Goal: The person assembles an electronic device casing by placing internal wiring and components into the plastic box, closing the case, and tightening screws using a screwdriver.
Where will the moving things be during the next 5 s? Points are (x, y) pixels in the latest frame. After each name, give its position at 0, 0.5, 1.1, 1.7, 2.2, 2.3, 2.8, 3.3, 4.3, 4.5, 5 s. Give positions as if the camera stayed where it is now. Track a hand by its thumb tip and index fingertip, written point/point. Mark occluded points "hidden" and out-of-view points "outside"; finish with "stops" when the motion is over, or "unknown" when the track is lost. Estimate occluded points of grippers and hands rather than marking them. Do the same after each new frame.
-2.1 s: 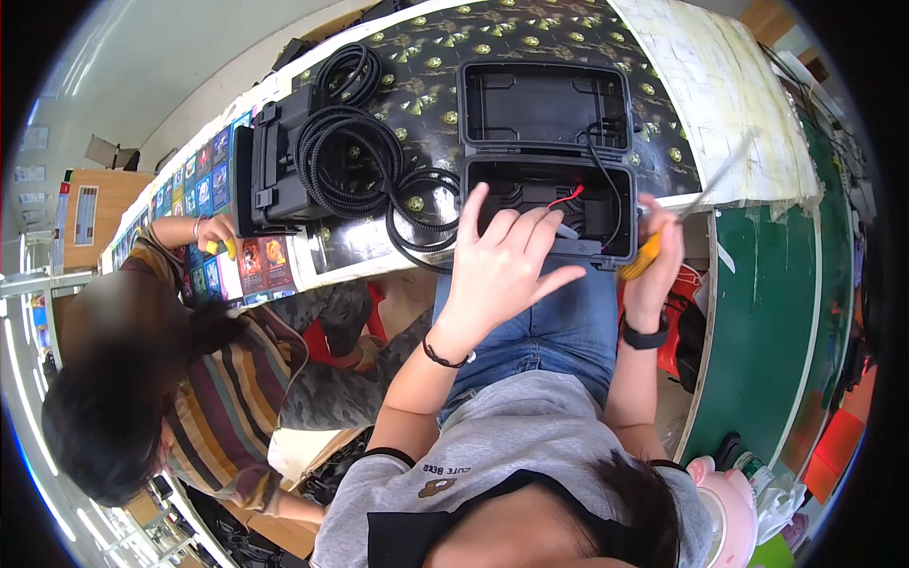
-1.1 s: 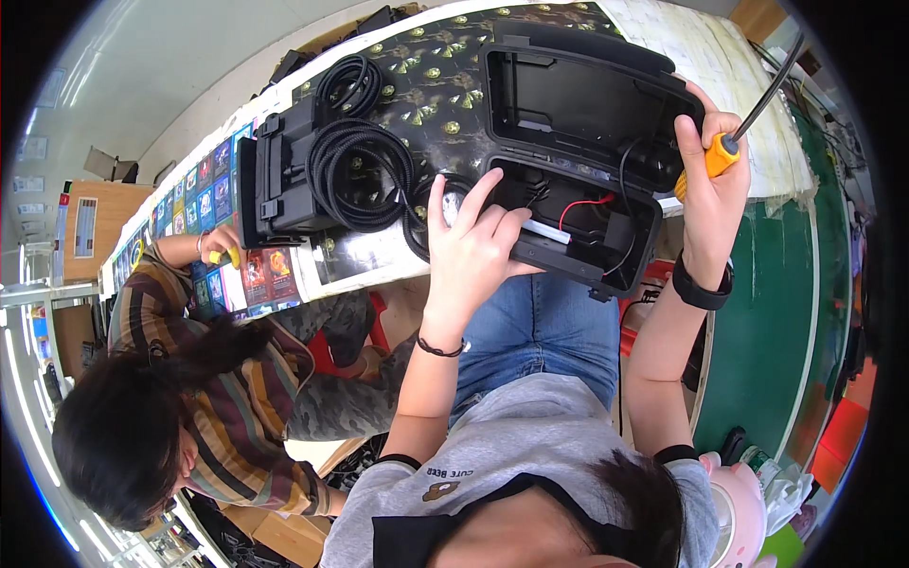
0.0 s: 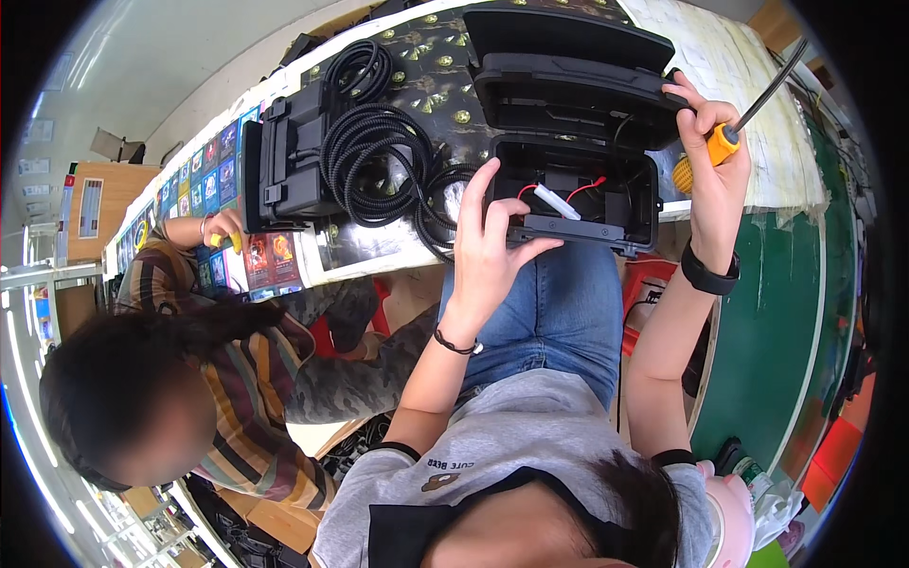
black plastic hinged case: (572, 139) (570, 128) (566, 139) (566, 137) (561, 142) (562, 138) (564, 143) (557, 134) (557, 105) (558, 105) (553, 116)
yellow-handled screwdriver: (733, 132) (725, 129) (701, 170) (708, 211) (688, 209) (701, 208) (695, 205) (679, 154) (643, 100) (644, 122) (619, 40)
left hand: (552, 243)/(519, 200) (556, 206)/(464, 148) (538, 187)/(498, 165) (534, 175)/(494, 148) (530, 169)/(492, 144) (531, 166)/(491, 138) (531, 168)/(491, 139) (526, 159)/(485, 124) (529, 123)/(491, 86) (532, 122)/(493, 86) (536, 141)/(499, 106)
right hand: (678, 112)/(693, 123) (678, 119)/(679, 101) (653, 156)/(656, 149) (657, 189)/(666, 174) (644, 196)/(648, 167) (653, 189)/(654, 162) (634, 189)/(637, 163) (629, 156)/(634, 123) (622, 103)/(625, 77) (626, 115)/(627, 87) (604, 35)/(608, 21)

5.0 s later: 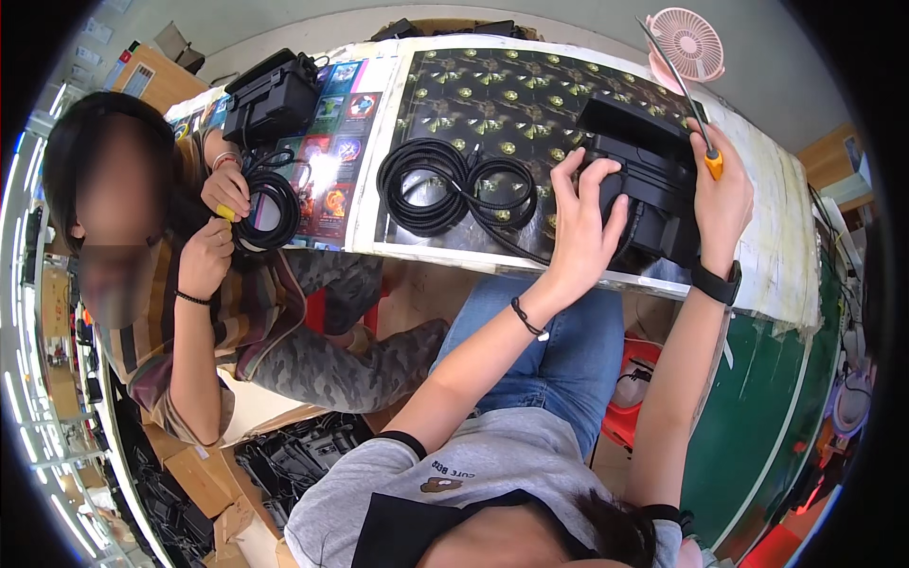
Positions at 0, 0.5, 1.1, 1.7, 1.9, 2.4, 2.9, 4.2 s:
black plastic hinged case: (641, 185) (622, 195) (624, 186) (635, 198) (633, 200) (640, 201) (637, 191) (629, 185)
yellow-handled screwdriver: (709, 146) (708, 148) (709, 155) hidden hidden hidden (722, 189) (694, 151)
left hand: (622, 200)/(608, 160) (667, 119)/(651, 108) (685, 179)/(678, 149) (664, 153)/(669, 146) (660, 149)/(664, 143) (638, 134)/(639, 122) (582, 152)/(565, 140) (596, 142)/(586, 124)
right hand: (700, 138)/(706, 128) (694, 144)/(691, 127) (694, 149)/(685, 129) (692, 151)/(687, 131) (685, 142)/(681, 128) (690, 142)/(690, 130) (700, 168)/(695, 162) (680, 149)/(696, 153)

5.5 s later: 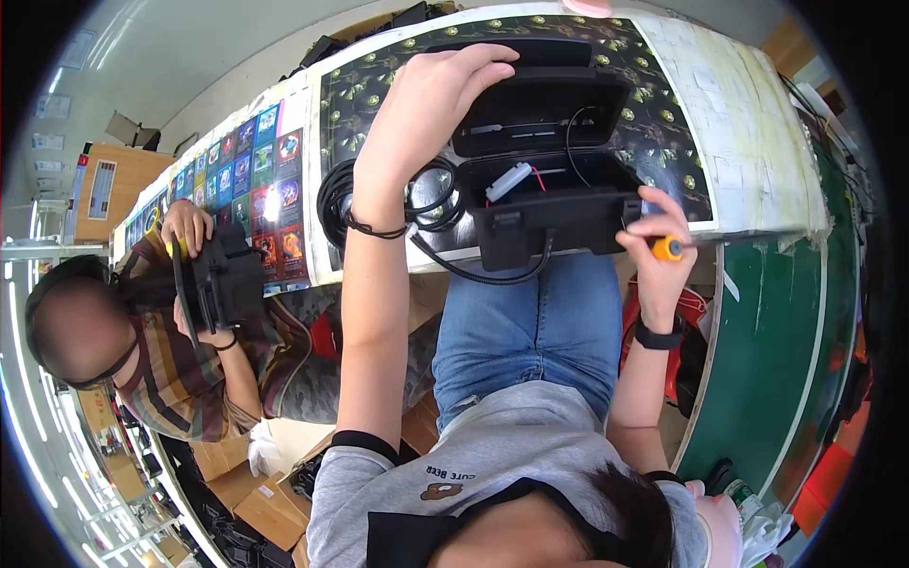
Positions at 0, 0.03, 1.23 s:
yellow-handled screwdriver: (683, 247) (683, 256) (662, 289)
left hand: (506, 72)/(512, 54) (505, 69)/(511, 53) (398, 83)/(430, 56)
right hand: (616, 231)/(630, 226) (613, 244)/(629, 238) (597, 278)/(615, 269)

